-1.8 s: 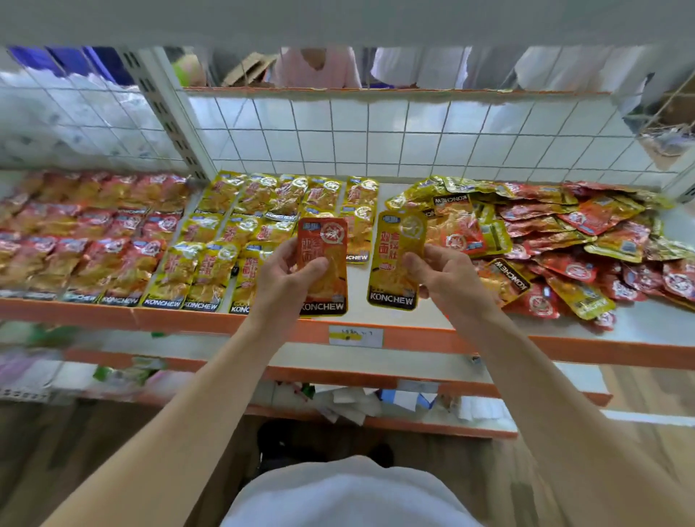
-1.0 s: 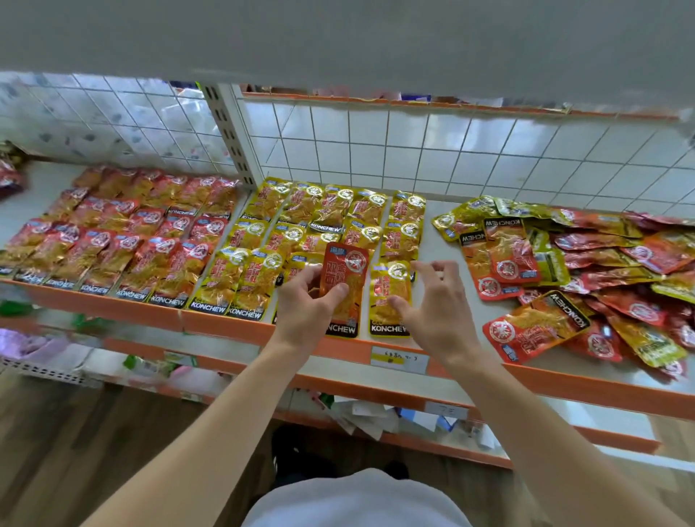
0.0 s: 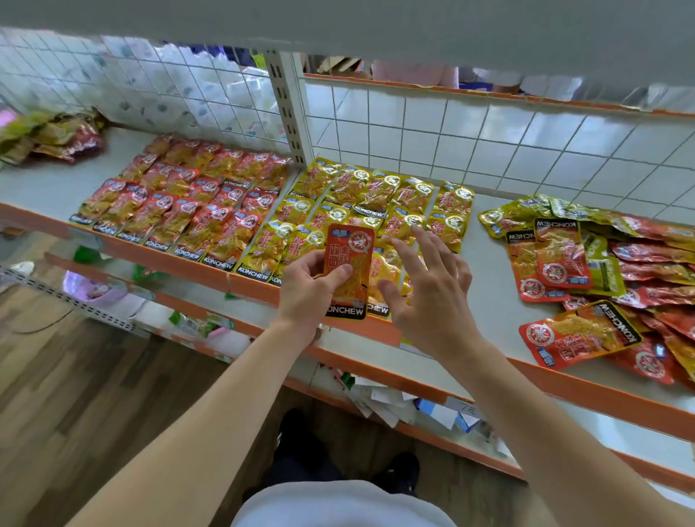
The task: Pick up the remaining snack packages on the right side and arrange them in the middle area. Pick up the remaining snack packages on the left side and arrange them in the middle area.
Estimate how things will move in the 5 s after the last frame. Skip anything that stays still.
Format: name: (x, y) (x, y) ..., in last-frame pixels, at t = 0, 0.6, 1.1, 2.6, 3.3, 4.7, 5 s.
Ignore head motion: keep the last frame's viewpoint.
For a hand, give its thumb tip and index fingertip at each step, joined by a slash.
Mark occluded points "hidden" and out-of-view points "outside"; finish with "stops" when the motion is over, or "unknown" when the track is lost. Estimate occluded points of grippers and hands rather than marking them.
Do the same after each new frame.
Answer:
red KONCHEW snack packet: (349, 272) (159, 287) outside (93, 160) (132, 143) stops
yellow KONCHEW snack packet: (385, 295) (333, 307) hidden hidden hidden hidden hidden
left hand: (350, 265)/(345, 255) (156, 281)/(145, 272) outside (78, 167)/(86, 151) (117, 156)/(140, 144) (84, 213)/(99, 202) (34, 179)/(40, 164)
right hand: (380, 281)/(391, 241) (175, 308)/(183, 257) outside/(4, 265) (100, 178)/(114, 154) (133, 165)/(148, 147) (121, 160)/(146, 151) (85, 151)/(109, 136)

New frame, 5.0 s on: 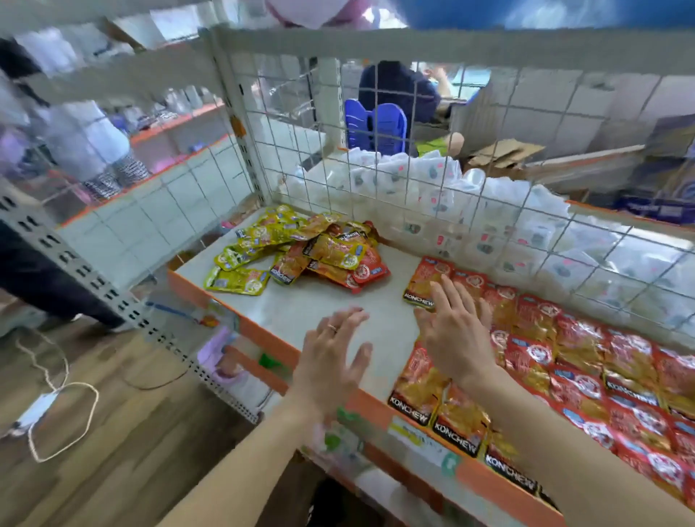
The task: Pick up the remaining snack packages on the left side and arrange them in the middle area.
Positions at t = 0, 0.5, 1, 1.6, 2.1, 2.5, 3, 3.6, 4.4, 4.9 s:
red KONCHEW snack packet: (291, 262) (291, 262) (291, 262) (273, 254) (248, 253) (310, 282) (396, 348) (418, 371) (405, 309) (412, 314)
yellow KONCHEW snack packet: (335, 251) (335, 251) (335, 251) (318, 250) (309, 269) (358, 313) (466, 372) (497, 395) (471, 344) (459, 336)
left hand: (368, 344)/(366, 317) (266, 324)/(257, 329) (285, 262)/(276, 261) (273, 258)/(273, 253) (246, 253)/(246, 247) (308, 278)/(312, 265) (396, 331)/(399, 321) (414, 358)/(420, 345) (405, 301)/(406, 272) (407, 319)/(408, 303)
right hand: (420, 306)/(432, 282) (332, 318)/(341, 281) (332, 263)/(354, 248) (323, 259)/(337, 237) (307, 247)/(310, 249) (353, 301)/(355, 280) (463, 368)/(473, 357) (503, 388)/(513, 379) (478, 342)/(479, 333) (464, 334)/(473, 323)

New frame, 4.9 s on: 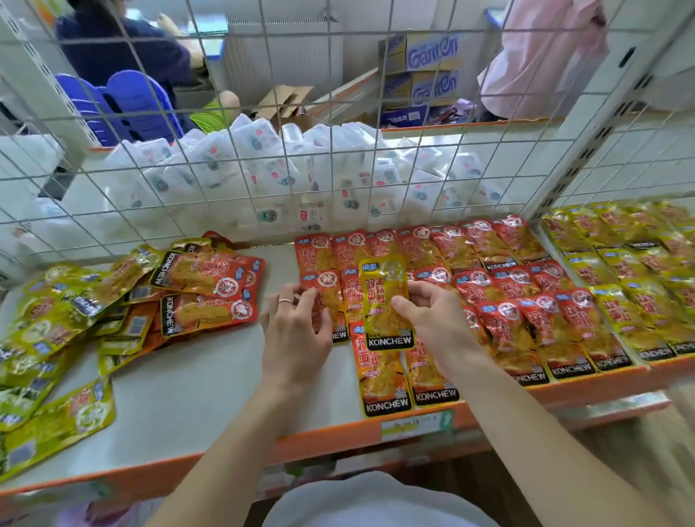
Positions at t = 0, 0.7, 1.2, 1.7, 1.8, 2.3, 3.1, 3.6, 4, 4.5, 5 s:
yellow KONCHEW snack packet: (387, 302) (474, 318) outside outside outside outside (670, 267) (565, 238) (565, 234) (559, 229) (559, 227)
left hand: (323, 314)/(314, 297) (406, 320)/(395, 292) outside/(680, 361) outside outside outside (655, 294)/(619, 279) (615, 260)/(579, 240) (598, 253)/(570, 237) (593, 255)/(565, 240) (624, 255)/(589, 232)
right hand: (392, 298)/(394, 284) (493, 316)/(494, 302) outside outside outside outside outside (604, 238)/(593, 222) (592, 248)/(582, 223) (581, 250)/(564, 230) (638, 256)/(626, 228)

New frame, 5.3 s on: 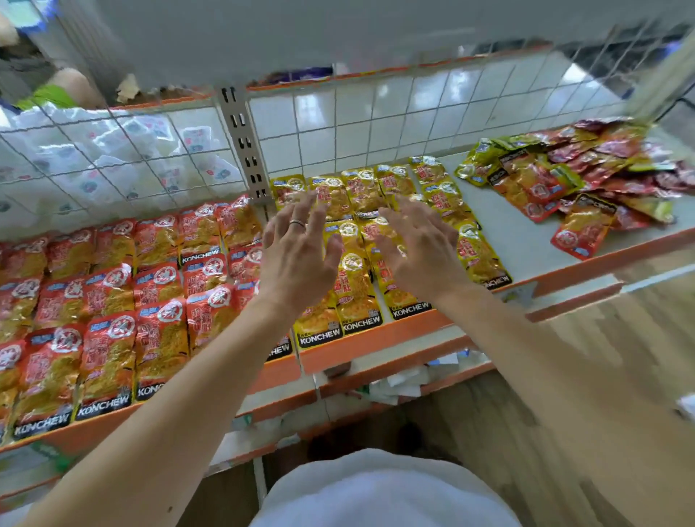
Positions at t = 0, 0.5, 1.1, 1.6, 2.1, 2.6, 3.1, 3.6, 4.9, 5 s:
red KONCHEW snack packet: (584, 225) (584, 225) (584, 225) (584, 225) (584, 225) (586, 207) (576, 205) (569, 206) (537, 306) (520, 323)
yellow KONCHEW snack packet: hidden hidden hidden hidden hidden hidden hidden (556, 124) (570, 241) (566, 242)
left hand: (337, 236)/(324, 206) (468, 269)/(459, 234) (630, 278)/(619, 240) (625, 272)/(608, 236) (605, 232)/(569, 211) (593, 224)/(592, 199) (584, 223)/(565, 199) (566, 195)/(544, 189) (533, 292)/(508, 286) (512, 308)/(493, 304)
right hand: (376, 236)/(378, 209) (503, 268)/(512, 237) outside (670, 272)/(673, 238) (652, 224)/(654, 194) (610, 187)/(604, 160) (545, 154)/(528, 137) (574, 124)/(558, 121) (602, 232)/(549, 199) (598, 247)/(549, 220)

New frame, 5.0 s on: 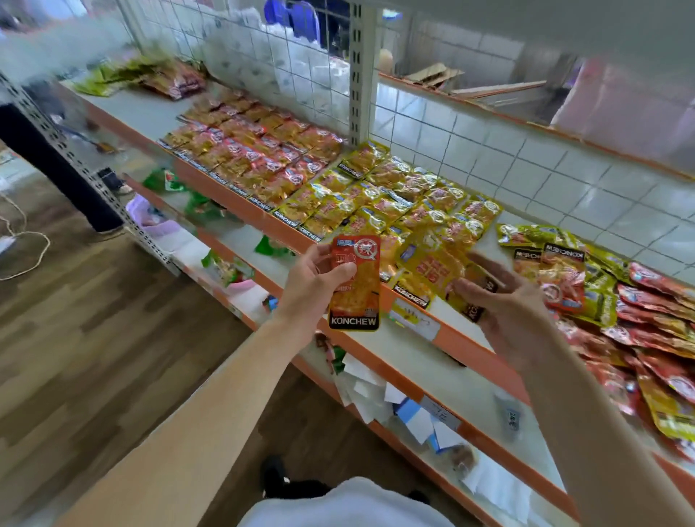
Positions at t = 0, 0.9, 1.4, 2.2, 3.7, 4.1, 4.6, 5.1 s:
red KONCHEW snack packet: (355, 283) (214, 220) (240, 178) (309, 143) (334, 147) (334, 146) (340, 145) (341, 143)
yellow KONCHEW snack packet: (447, 272) (283, 227) (299, 190) (377, 177) (388, 171) stops
left hand: (356, 264)/(345, 248) (207, 213)/(206, 202) (234, 174)/(235, 161) (302, 137)/(308, 126) (326, 158)/(340, 136) (330, 154)/(340, 135) (346, 152)/(342, 136) (347, 148)/(339, 132)
right hand: (456, 285)/(462, 255) (273, 225)/(290, 220) (296, 190)/(302, 186) (369, 173)/(396, 168) (378, 168)/(396, 162) stops

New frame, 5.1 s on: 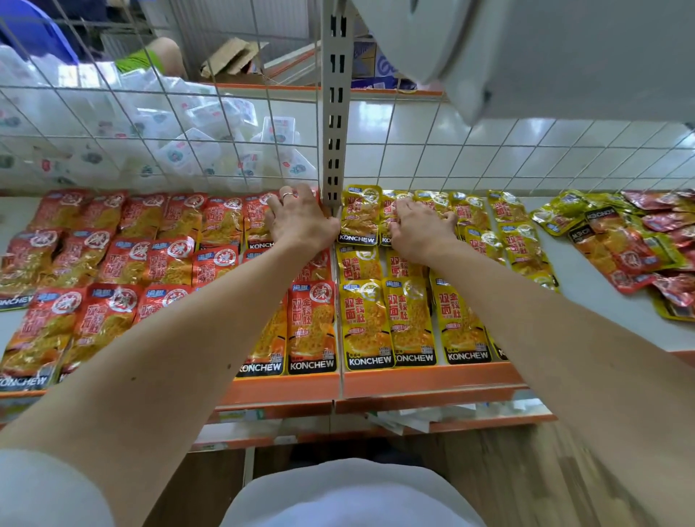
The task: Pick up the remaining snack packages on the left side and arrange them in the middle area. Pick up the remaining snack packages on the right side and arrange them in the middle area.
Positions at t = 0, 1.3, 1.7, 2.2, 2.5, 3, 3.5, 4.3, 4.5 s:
red KONCHEW snack packet: (313, 206) (304, 210) (302, 216) (302, 216) (302, 216) (302, 216) (302, 216) hidden hidden
left hand: (336, 211)/(301, 193) (317, 226)/(312, 201) (313, 223)/(309, 195) (282, 246)/(275, 214) (246, 272)/(235, 233) (130, 417)/(100, 357) outside outside outside
right hand: (393, 221)/(399, 198) (365, 236)/(358, 202) (367, 235)/(358, 201) (320, 254)/(329, 210) (294, 280)/(300, 230) (205, 405)/(207, 330) outside outside outside

